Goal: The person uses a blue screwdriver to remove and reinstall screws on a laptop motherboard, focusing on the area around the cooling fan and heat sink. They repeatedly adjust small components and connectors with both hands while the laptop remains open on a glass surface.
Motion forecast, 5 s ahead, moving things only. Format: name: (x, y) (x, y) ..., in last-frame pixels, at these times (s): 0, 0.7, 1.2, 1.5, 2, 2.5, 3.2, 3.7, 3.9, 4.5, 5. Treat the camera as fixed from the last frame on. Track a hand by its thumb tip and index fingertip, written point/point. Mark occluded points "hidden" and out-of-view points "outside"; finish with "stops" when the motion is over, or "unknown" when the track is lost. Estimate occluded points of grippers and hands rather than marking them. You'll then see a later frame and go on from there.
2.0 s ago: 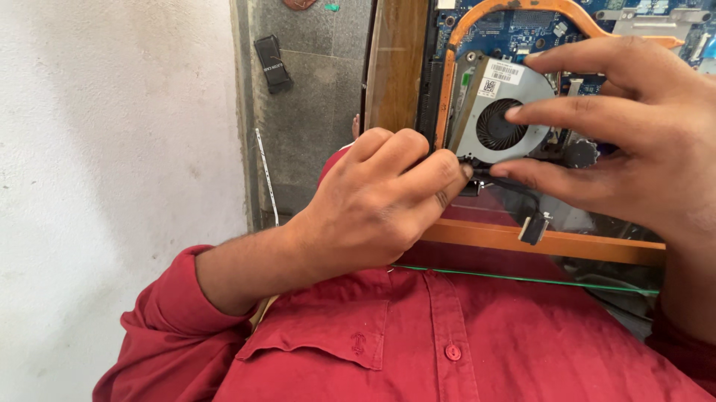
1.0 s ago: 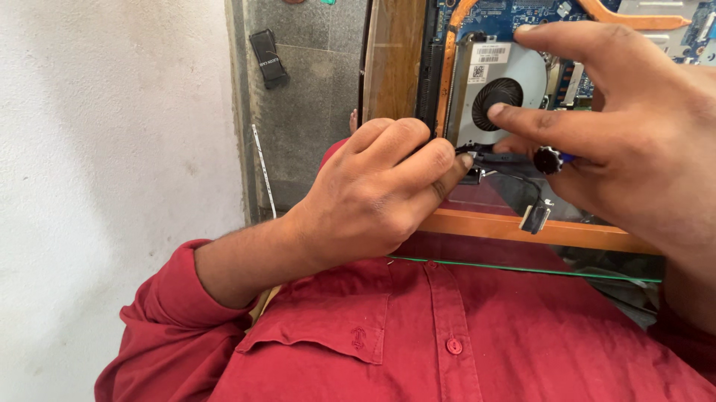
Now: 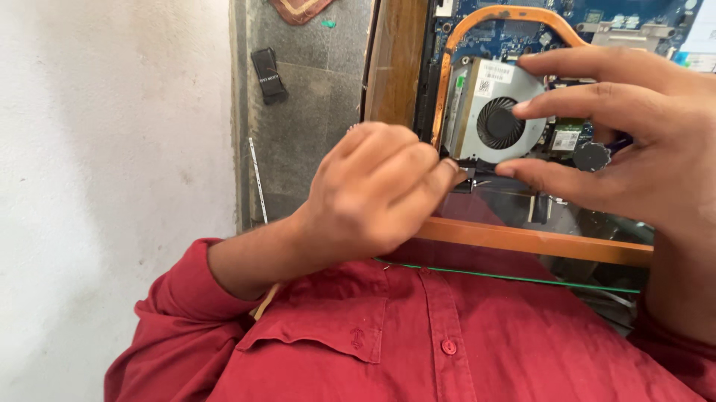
silver laptop cooling fan: (498, 115) (499, 108) (496, 96) (497, 98) (492, 114) (493, 110) (491, 103) (494, 97) (493, 99) (490, 107) (487, 115)
blue screwdriver: (604, 151) (587, 150) (525, 188) (514, 192) outside (662, 162) (572, 128) (583, 121) (584, 119) (566, 108) (555, 116)
black display cable with connector: (524, 182) (521, 179) (517, 177) (515, 176) (512, 174) (512, 169) (509, 172) (509, 166) (509, 165) (506, 177) (506, 186)
left hand: (447, 178)/(441, 163) (458, 150)/(465, 144) (453, 161)/(452, 160) (454, 163)/(450, 166) (446, 174)/(457, 159) (448, 174)/(446, 163) (458, 191)/(454, 152) (451, 154)/(449, 152) (454, 157)/(440, 162) (452, 167)/(445, 168) (438, 180)/(452, 168)
right hand: (512, 162)/(533, 104) (502, 154)/(510, 105) (510, 158)/(504, 146) (490, 146)/(510, 147) outside (580, 149)/(599, 116) (505, 144)/(525, 55) (508, 139)/(529, 49) (514, 138)/(531, 53) (497, 144)/(521, 55) (499, 160)/(516, 61)

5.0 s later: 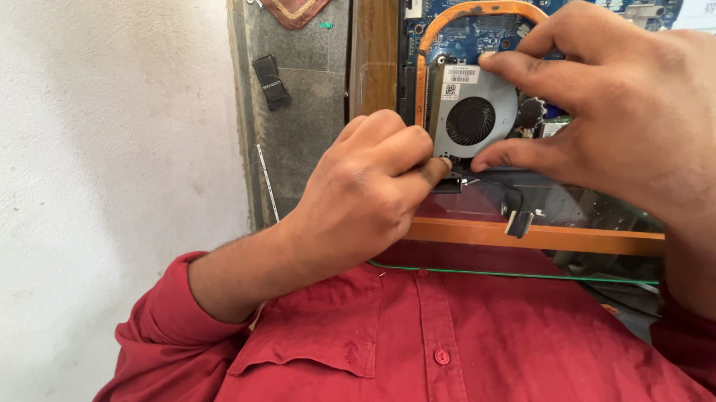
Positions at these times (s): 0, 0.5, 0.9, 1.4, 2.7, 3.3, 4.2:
blue screwdriver: (544, 111) (537, 113) (543, 107) (545, 101) (584, 41) (588, 26) (499, 42)
left hand: (426, 185)/(439, 172) (434, 149)/(438, 137) (431, 159)/(426, 137) (434, 155)/(425, 134) (418, 151)/(410, 124) (420, 178)/(429, 123) (424, 192)/(418, 153)
right hand: (490, 159)/(497, 56) (489, 161)/(487, 58) (489, 154)/(487, 50) (487, 150)/(489, 43) (558, 110)/(614, 4) (595, 48)/outside (505, 55)/(513, 23)

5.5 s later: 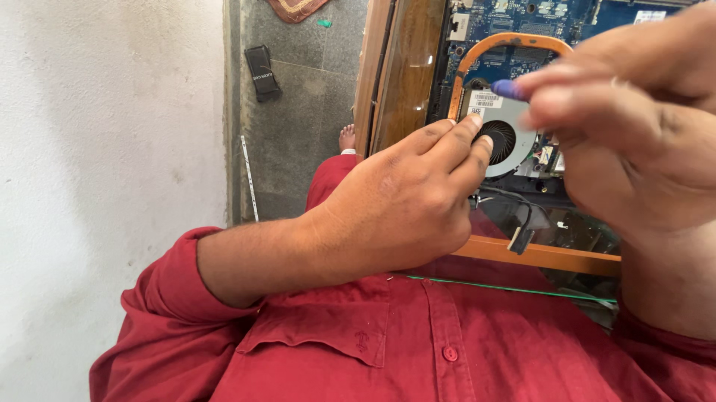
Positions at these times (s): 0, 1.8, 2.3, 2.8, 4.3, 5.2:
blue screwdriver: (518, 92) hidden hidden hidden (509, 220) (484, 249)
black display cable with connector: (512, 195) (512, 195) (512, 195) (512, 195) (482, 204) (454, 216)
left hand: (448, 201)/(445, 171) (459, 197)/(456, 173) (452, 188)/(454, 168) (471, 197)/(453, 170) (445, 228)/(446, 215) (447, 257)/(443, 243)

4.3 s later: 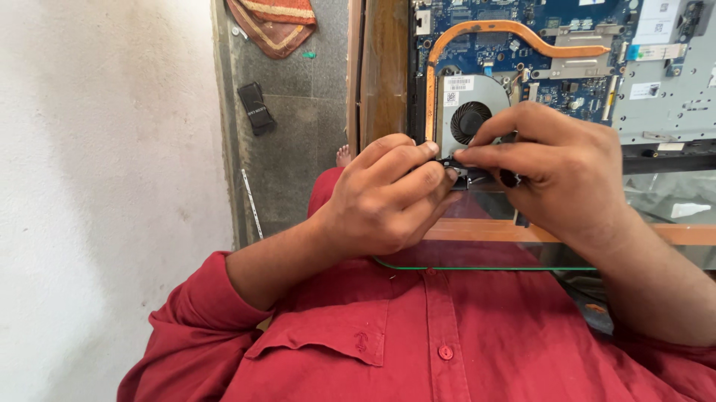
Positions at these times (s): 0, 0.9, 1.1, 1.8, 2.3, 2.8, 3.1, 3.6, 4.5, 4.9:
blue screwdriver: (512, 178) (492, 211) (482, 229) (534, 222) (598, 214) (512, 207) (498, 208) (487, 205) (491, 210) (482, 216)
black display cable with connector: (483, 170) (457, 179) (453, 182) (457, 188) (504, 201) (496, 192) (490, 189) (499, 186) stops
left hand: (451, 193)/(449, 178) (457, 222)/(450, 207) (454, 225)/(449, 209) (452, 229)/(447, 220) (467, 229)/(465, 208) (462, 216)/(464, 192) (459, 216)/(462, 191) (451, 203)/(446, 191) (473, 171)/(460, 83) (478, 171)/(463, 74)
right hand: (491, 171)/(465, 155) (472, 186)/(480, 180) (472, 191)/(477, 182) (485, 206)/(475, 188) (600, 199)/(657, 191) (511, 198)/(551, 188) (506, 201)/(537, 194) (491, 195)/(492, 189) (490, 200)/(492, 201) (480, 202)/(496, 207)

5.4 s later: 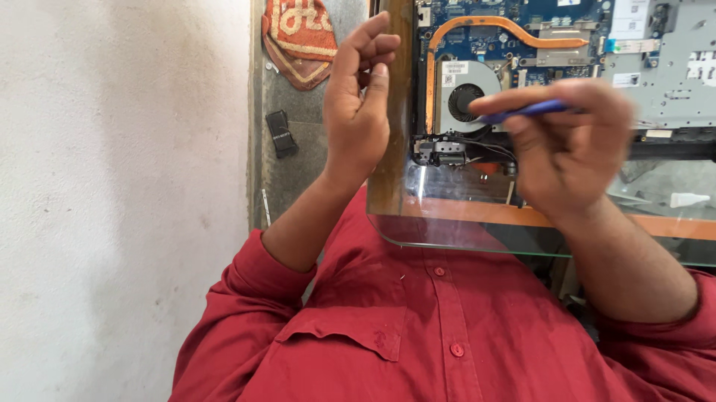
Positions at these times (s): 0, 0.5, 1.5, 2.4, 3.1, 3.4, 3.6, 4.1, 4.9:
blue screwdriver: (526, 111) (532, 95) (489, 115) (554, 107) outside outside outside outside (491, 145)
black display cable with connector: (492, 146) (492, 146) (492, 146) (492, 146) (492, 146) (492, 146) (492, 146) (492, 146) (484, 118)
left hand: (397, 61)/(388, 13) (447, 126)/(445, 31) (433, 117)/(437, 14) (428, 138)/(426, 35) (421, 151)/(420, 55) (389, 83)/(375, 44) (401, 36)/outside (458, 72)/(467, 55) (385, 107)/(417, 70)
right hand: (509, 120)/(547, 86) (520, 105)/(568, 56) (466, 125)/(488, 93) (512, 128)/(593, 71) (704, 54)/outside outside outside (666, 55)/(677, 52) (496, 141)/(470, 135)

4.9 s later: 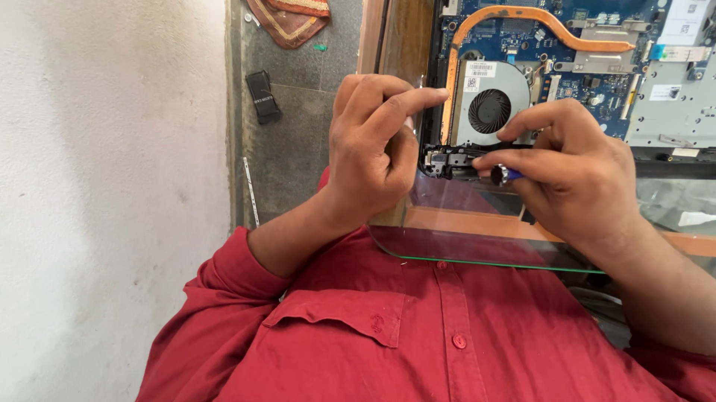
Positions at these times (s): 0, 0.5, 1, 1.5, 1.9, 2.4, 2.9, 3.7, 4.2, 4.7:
blue screwdriver: (506, 174) (491, 177) (568, 172) (642, 161) (555, 179) (545, 176) (534, 191) (516, 195) (511, 195) hidden
black display cable with connector: (503, 147) (495, 144) (518, 159) (518, 159) (518, 159) hidden hidden hidden hidden hidden
left hand: (395, 127)/(437, 94) (395, 130)/(435, 90) (415, 146)/(445, 125) (455, 188)/(468, 163) (446, 191)/(461, 165) (449, 190)/(465, 164) (443, 191)/(465, 165) (450, 199)/(475, 183) (452, 201)/(477, 186) (453, 205)/(474, 190)
right hand: (511, 167)/(485, 162) (482, 170)/(478, 161) (553, 154)/(542, 148) (621, 163)/(649, 139) (550, 182)/(612, 175) (537, 178)/(584, 173) (503, 190)/(560, 198) (504, 206)/(532, 189) (516, 188)/(521, 192) (514, 210)/(518, 208)

